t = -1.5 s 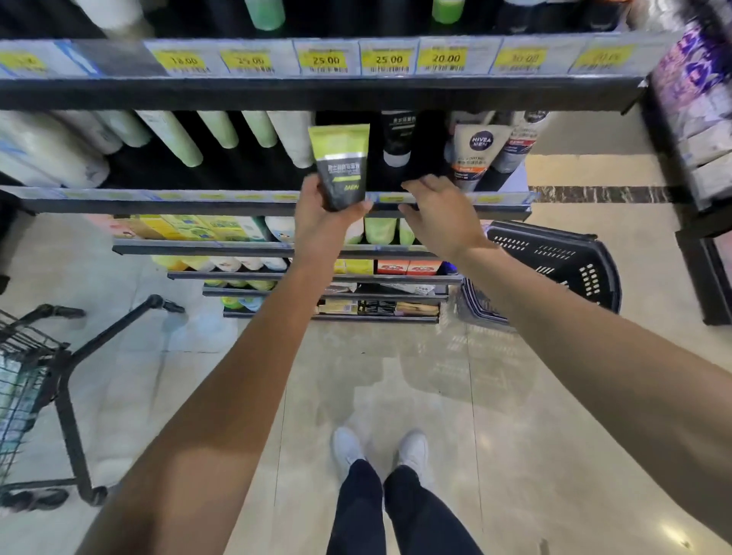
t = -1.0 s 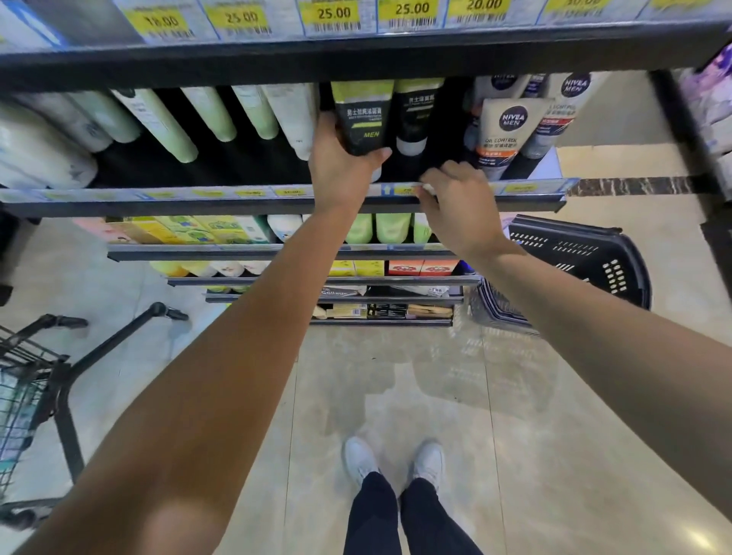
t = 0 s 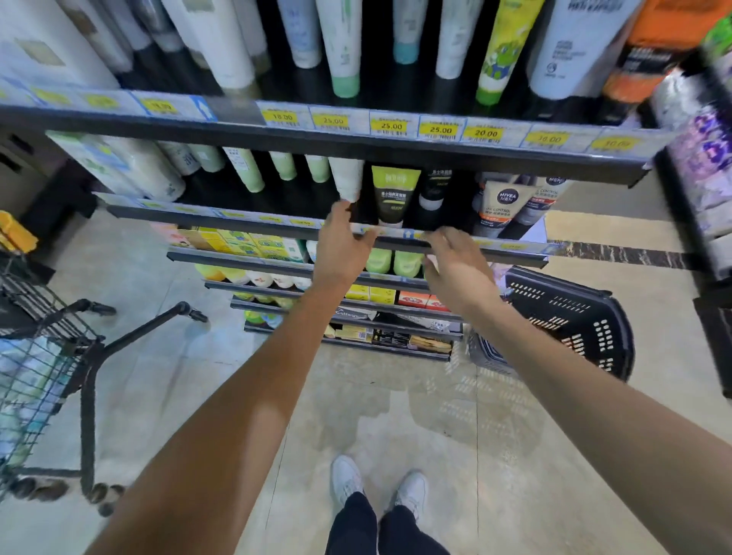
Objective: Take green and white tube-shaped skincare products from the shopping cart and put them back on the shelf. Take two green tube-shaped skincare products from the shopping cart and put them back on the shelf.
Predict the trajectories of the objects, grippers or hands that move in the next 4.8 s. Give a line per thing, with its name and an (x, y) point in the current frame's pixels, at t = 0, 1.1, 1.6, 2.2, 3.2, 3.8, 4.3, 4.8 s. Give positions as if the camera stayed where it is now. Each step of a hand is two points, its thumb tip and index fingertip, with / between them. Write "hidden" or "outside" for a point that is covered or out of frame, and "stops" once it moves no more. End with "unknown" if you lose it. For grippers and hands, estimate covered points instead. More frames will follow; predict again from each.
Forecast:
pale green tube with round logo: hidden hidden hidden outside (23, 388) outside outside outside
left hand: (379, 229)/(350, 206) outside outside outside outside outside outside outside
right hand: (428, 259)/(430, 237) outside outside outside (36, 368)/(27, 373) outside outside outside

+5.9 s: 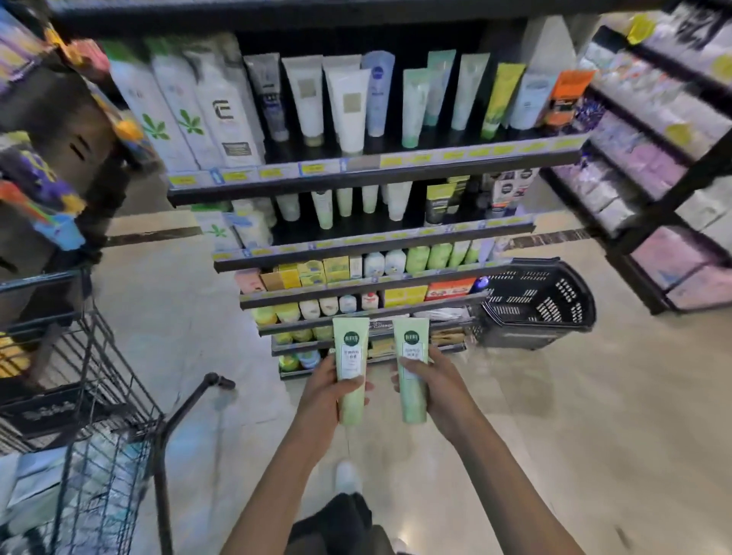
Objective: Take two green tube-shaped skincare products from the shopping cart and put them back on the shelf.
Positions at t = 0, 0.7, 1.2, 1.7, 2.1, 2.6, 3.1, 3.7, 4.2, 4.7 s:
pale green tube with round logo: (351, 366) (354, 239) (356, 207) (350, 204) stops
pale green tube with round logo: (412, 367) (401, 255) (414, 238) (417, 237) (412, 240) (415, 249) (391, 226) (377, 205) (373, 204) (371, 202)
left hand: (362, 385)/(356, 354) (368, 256)/(357, 244) (365, 206)/(353, 203) (359, 212)/(345, 210) (358, 211)/(343, 207) (358, 210)/(343, 207) (352, 239)/(340, 238) (337, 247)/(334, 242) stops
right hand: (401, 364)/(401, 350) (393, 262)/(392, 253) (405, 248)/(405, 240) (410, 250)/(410, 242) (406, 255)/(406, 246) (411, 266)/(410, 254) (380, 245)/(388, 236) (369, 207)/(380, 199) (366, 214)/(377, 203) (365, 212)/(375, 199)

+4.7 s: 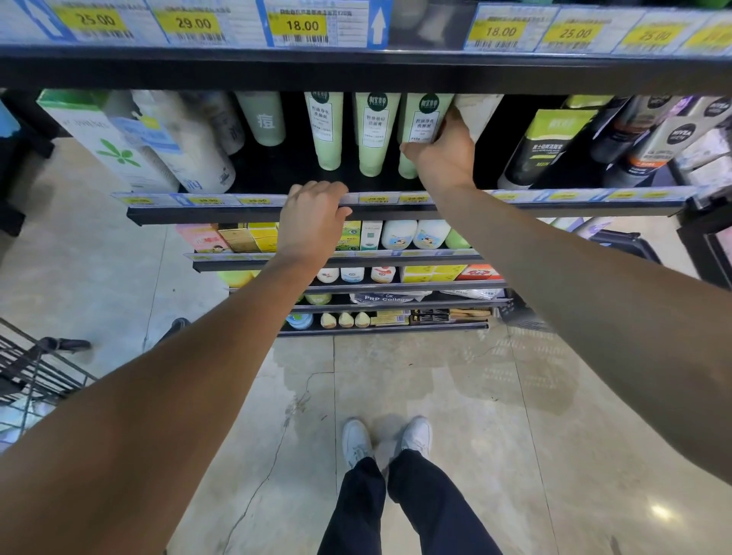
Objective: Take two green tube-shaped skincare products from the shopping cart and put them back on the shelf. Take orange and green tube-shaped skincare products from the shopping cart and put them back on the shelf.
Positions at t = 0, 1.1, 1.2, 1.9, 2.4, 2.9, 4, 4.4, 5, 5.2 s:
pale green tube with round logo: hidden hidden hidden (6, 466) (6, 466) (6, 466) outside outside outside outside
left hand: (343, 208)/(338, 195) outside outside outside outside outside outside outside outside outside
right hand: (402, 148)/(424, 123) (148, 518)/(133, 482) outside/(55, 549) outside outside outside outside outside outside outside

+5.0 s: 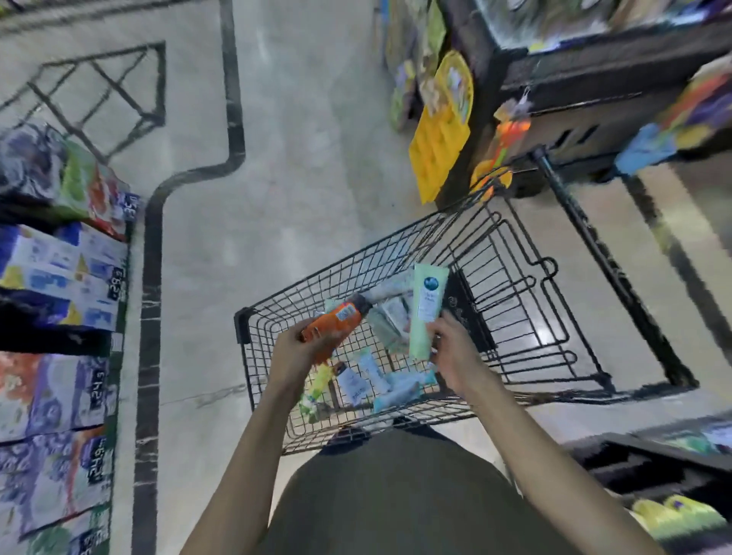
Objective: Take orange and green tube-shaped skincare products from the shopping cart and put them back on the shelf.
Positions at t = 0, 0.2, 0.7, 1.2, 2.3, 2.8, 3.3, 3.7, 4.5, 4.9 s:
pale green tube with round logo: (427, 310) (455, 319) (547, 472) outside outside outside outside outside outside outside
orange L'Oreal tube: (335, 320) (362, 312) (439, 385) outside outside outside outside outside outside outside
left hand: (348, 341)/(335, 329) (360, 323)/(355, 321) (444, 393)/(441, 378) outside outside outside outside outside outside outside
right hand: (425, 327)/(419, 306) (451, 337)/(447, 315) (527, 498)/(536, 454) outside outside outside outside outside outside outside

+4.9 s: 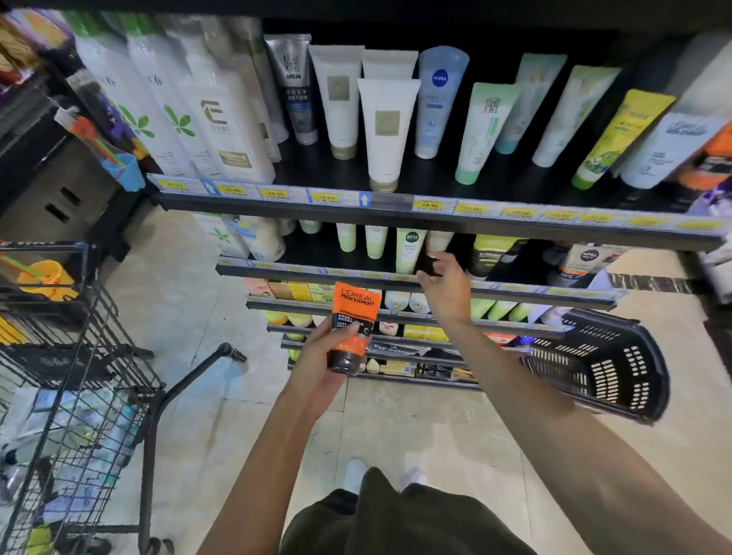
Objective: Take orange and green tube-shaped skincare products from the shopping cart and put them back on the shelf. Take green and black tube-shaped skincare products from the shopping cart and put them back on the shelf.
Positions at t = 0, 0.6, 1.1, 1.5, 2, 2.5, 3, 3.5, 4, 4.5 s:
orange L'Oreal tube: (352, 326) (501, 302) (701, 262) outside outside outside outside outside hidden hidden
left hand: (360, 328)/(361, 313) (510, 314)/(505, 295) (710, 278)/(695, 254) outside outside outside/(731, 175) (713, 227)/(687, 209) (399, 371)/(372, 356) outside outside
right hand: (420, 273)/(434, 255) (672, 262)/(677, 252) outside outside outside/(729, 224) outside (692, 294)/(697, 270) (463, 393)/(451, 372) (192, 500)/(181, 475) (35, 469)/(32, 455)

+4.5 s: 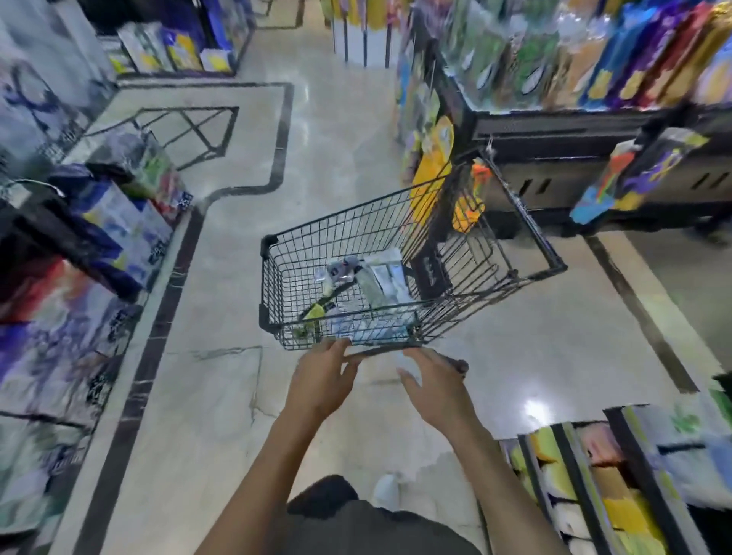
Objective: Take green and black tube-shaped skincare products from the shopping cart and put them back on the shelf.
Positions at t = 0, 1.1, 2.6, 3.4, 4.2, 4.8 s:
sage green tube with black cap: (369, 285) (369, 285) (358, 260) (361, 172) (446, 321) outside
black and lime tube with white cap: hidden hidden (387, 248) (420, 187) (507, 391) outside
left hand: (358, 358)/(348, 342) (359, 259)/(351, 261) (361, 266)/(353, 269) (358, 166)/(353, 166) (479, 291)/(477, 306) outside
right hand: (401, 367)/(404, 350) (379, 252)/(383, 251) (379, 250)/(382, 254) (410, 191)/(414, 186) (492, 381)/(503, 380) outside

